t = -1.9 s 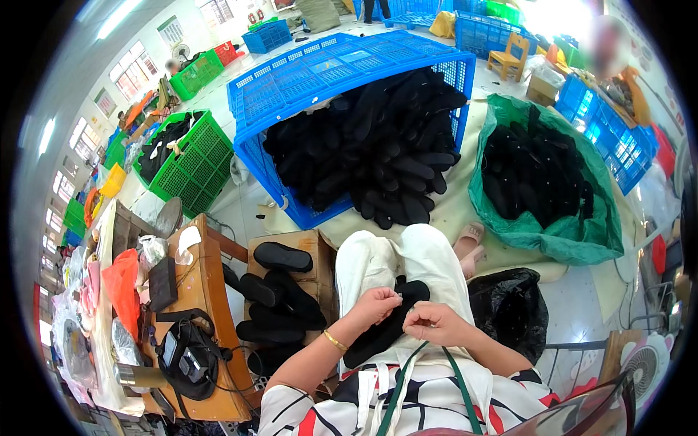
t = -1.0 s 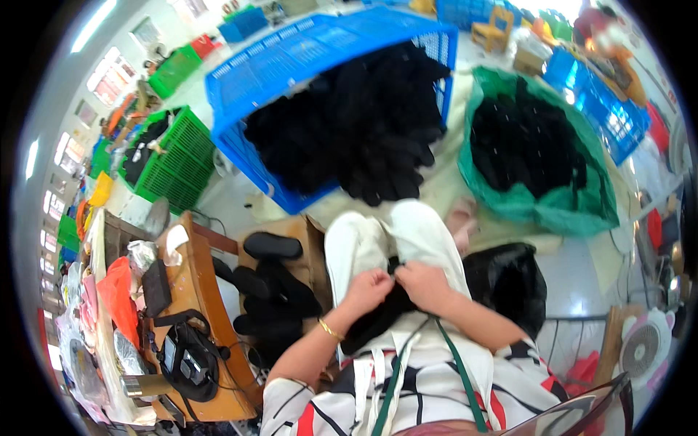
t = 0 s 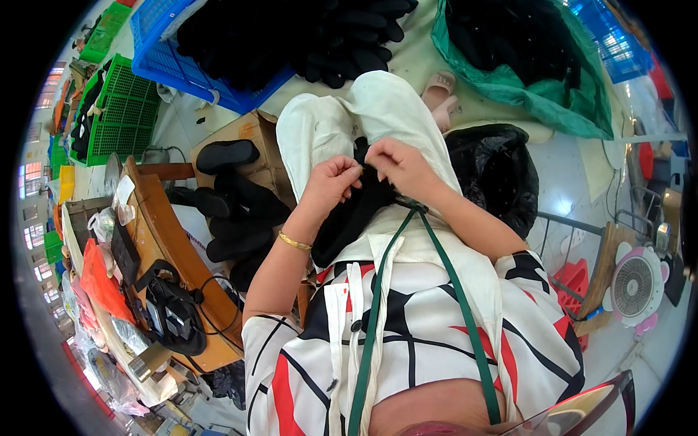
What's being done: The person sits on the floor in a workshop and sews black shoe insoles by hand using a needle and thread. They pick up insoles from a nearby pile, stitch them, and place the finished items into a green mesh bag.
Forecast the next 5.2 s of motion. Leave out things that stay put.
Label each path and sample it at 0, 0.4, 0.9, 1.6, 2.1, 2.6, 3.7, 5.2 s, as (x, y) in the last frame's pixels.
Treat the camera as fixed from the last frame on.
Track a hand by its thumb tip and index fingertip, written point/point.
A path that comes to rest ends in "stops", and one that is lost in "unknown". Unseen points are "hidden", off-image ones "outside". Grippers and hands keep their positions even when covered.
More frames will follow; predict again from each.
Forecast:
metal thread snips: hidden hidden hidden hidden hidden (394, 207) (385, 176) (376, 179)
sewing needle with black thread: (364, 162) (422, 137) (418, 139) (462, 102) hidden hidden hidden hidden
right hand: (371, 159)/(369, 158) (422, 136)/(420, 143) (418, 138)/(417, 143) (470, 99)/(467, 104) (401, 167)/(402, 165) (383, 207)/(397, 195) (383, 186)/(397, 175) (381, 189)/(395, 178)

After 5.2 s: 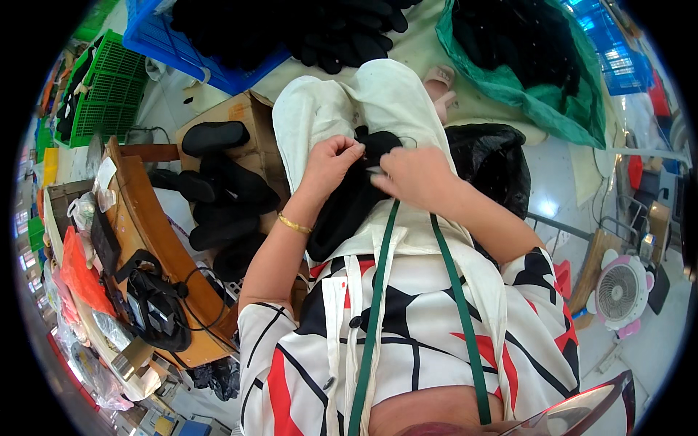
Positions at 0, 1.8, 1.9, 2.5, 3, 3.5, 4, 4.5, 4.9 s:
black cloth shoe with bow: (352, 196) (353, 189) (353, 190) (347, 162) (333, 177) (330, 182) (331, 159) (343, 132) (350, 127)
metal thread snips: (377, 170) (378, 193) stops
sewing needle with black thread: hidden (412, 146) (412, 147) hidden hidden hidden (396, 129) (370, 121) (372, 125)
left hand: (362, 147)/(361, 152) (362, 177)/(342, 180) (367, 181)/(347, 183) (352, 185)/(354, 176) (362, 191)/(359, 175) (366, 199)/(353, 191) (344, 146)/(344, 161) (352, 117)/(350, 128) (337, 116)/(353, 120)
right hand: (381, 181)/(395, 171) (417, 152)/(415, 148) (416, 152)/(415, 149) (399, 141)/(401, 145) (387, 172)/(395, 150) (368, 169)/(386, 171) (396, 133)/(396, 139) (372, 129)/(381, 127) (377, 148)/(375, 137)

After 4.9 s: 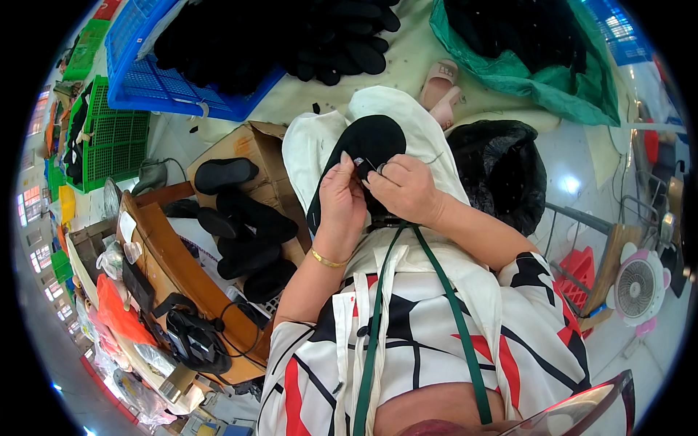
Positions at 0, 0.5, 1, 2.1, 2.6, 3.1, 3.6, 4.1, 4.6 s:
black cloth shoe with bow: (351, 166) (353, 127) (363, 130) hidden hidden hidden hidden hidden hidden
green woven bag of shoes: (523, 44) (523, 44) (523, 44) (523, 44) (523, 44) (514, 30) (530, 13) (523, 34) (523, 34)
sewing needle with black thread: (371, 166) (399, 122) hidden hidden hidden hidden hidden (410, 139) (480, 149)
left hand: (336, 156)/(353, 157) (300, 139)/(345, 122) (339, 131)/(355, 123) (409, 381)/(401, 411) (427, 233)/(448, 219) (350, 133)/(353, 125) (347, 131)/(346, 126) (394, 153)/(380, 107) (356, 199)/(363, 205)
right hand: (379, 187)/(375, 180) (399, 136)/(401, 137) (393, 124)/(395, 124) (452, 111)/(443, 116) (468, 95)/(472, 89) (488, 93)/(488, 95) (502, 87)/(507, 89) (421, 139)/(416, 139) (493, 152)/(486, 165)

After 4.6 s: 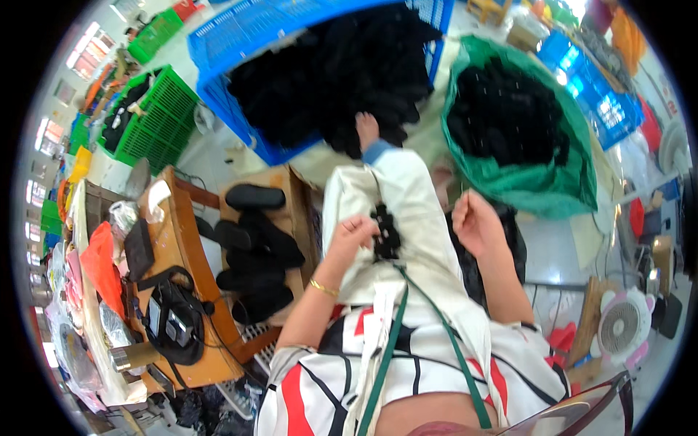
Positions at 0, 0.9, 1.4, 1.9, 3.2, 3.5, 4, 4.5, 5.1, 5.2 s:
small black fabric bow: hidden hidden hidden hidden (373, 231) (377, 227) (377, 226) (382, 239) stops
sewing needle with black thread: (462, 191) (405, 212) (392, 208) (392, 218) hidden hidden hidden hidden (388, 212) (388, 214)
left hand: (370, 224)/(373, 231) (356, 204)/(356, 206) (360, 213)/(360, 214) (369, 233)/(368, 231) (370, 228)/(369, 228) (376, 232)/(377, 234) (375, 230)/(379, 233) (378, 237)/(383, 240) (380, 232)/(386, 235) (380, 232)/(386, 239)
right hand: (471, 193)/(466, 201) (406, 215)/(406, 217) (392, 206)/(393, 219) (394, 217)/(394, 224) (384, 228)/(380, 228) (384, 219)/(386, 230) (384, 226)/(386, 226) (388, 223)/(389, 229) (390, 217)/(390, 224) (391, 218)/(390, 225)

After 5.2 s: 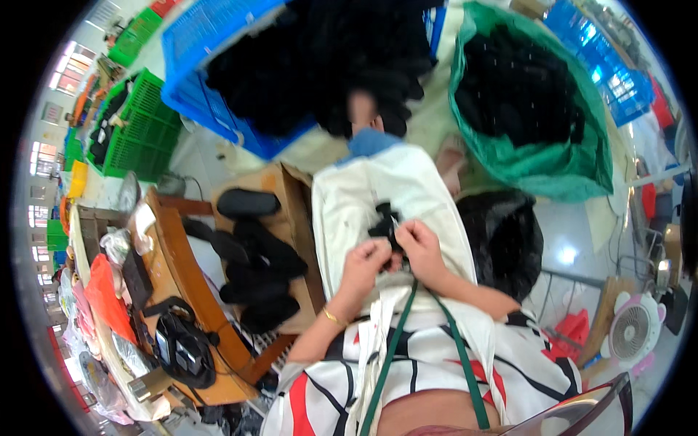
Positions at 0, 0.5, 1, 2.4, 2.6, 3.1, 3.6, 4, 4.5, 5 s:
black cloth shoe: (248, 203) (248, 203) (248, 203) (248, 203) (248, 203) (248, 203) (248, 203) (248, 203) (248, 203) (257, 185)
small black fabric bow: (393, 254) (385, 260) (386, 258) (391, 276) (393, 276) (386, 263) (382, 256) (376, 256) hidden hidden
sewing needle with black thread: (395, 226) (389, 243) (400, 240) (394, 267) (395, 266) (390, 258) (394, 259) (416, 226) (388, 232) (388, 220)
left hand: (387, 246)/(394, 253) (388, 261)/(392, 260) (382, 264)/(384, 251) (389, 278)/(391, 264) (389, 281)/(391, 268) (386, 270)/(385, 260) (382, 257)/(381, 248) (384, 260)/(381, 253) (280, 210)/(283, 214) (271, 198)/(266, 196)
right hand: (398, 230)/(397, 238) (391, 242)/(393, 247) (407, 238)/(404, 240) (401, 270)/(401, 272) (400, 268)/(394, 262) (397, 259)/(398, 249) (397, 261)/(400, 263) (420, 224)/(417, 215) (391, 238)/(394, 239) (391, 231)/(392, 234)

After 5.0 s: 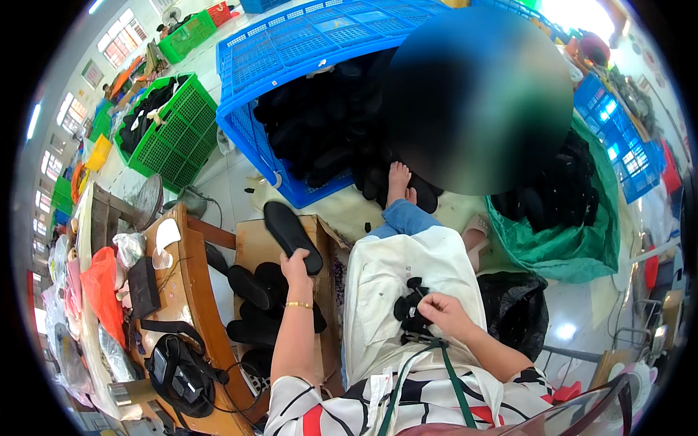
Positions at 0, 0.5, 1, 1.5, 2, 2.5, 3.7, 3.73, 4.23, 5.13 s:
black cloth shoe: (291, 235) (383, 326) (397, 318) (389, 316) (391, 315) (390, 314) (392, 313) (391, 313) (392, 314) (413, 298)
sewing needle with black thread: (420, 296) (431, 280) (430, 277) (401, 323) (449, 297) (404, 310) (407, 314) (407, 314) (403, 310) (426, 305)
left hand: (304, 252)/(298, 248) (366, 349)/(364, 336) (405, 319)/(399, 318) (395, 309)/(393, 308) (402, 313)/(396, 310) (396, 310)/(392, 309) (397, 311)/(394, 313) (397, 311)/(394, 313) (397, 313)/(396, 314) (423, 315)/(419, 306)
right hand: (421, 307)/(421, 310) (432, 283)/(429, 288) (431, 276)/(428, 281) (408, 325)/(409, 321) (453, 298)/(449, 296) (416, 318)/(412, 316) (416, 320)/(413, 316) (416, 320)/(413, 316) (411, 316)/(412, 313) (436, 292)/(431, 296)

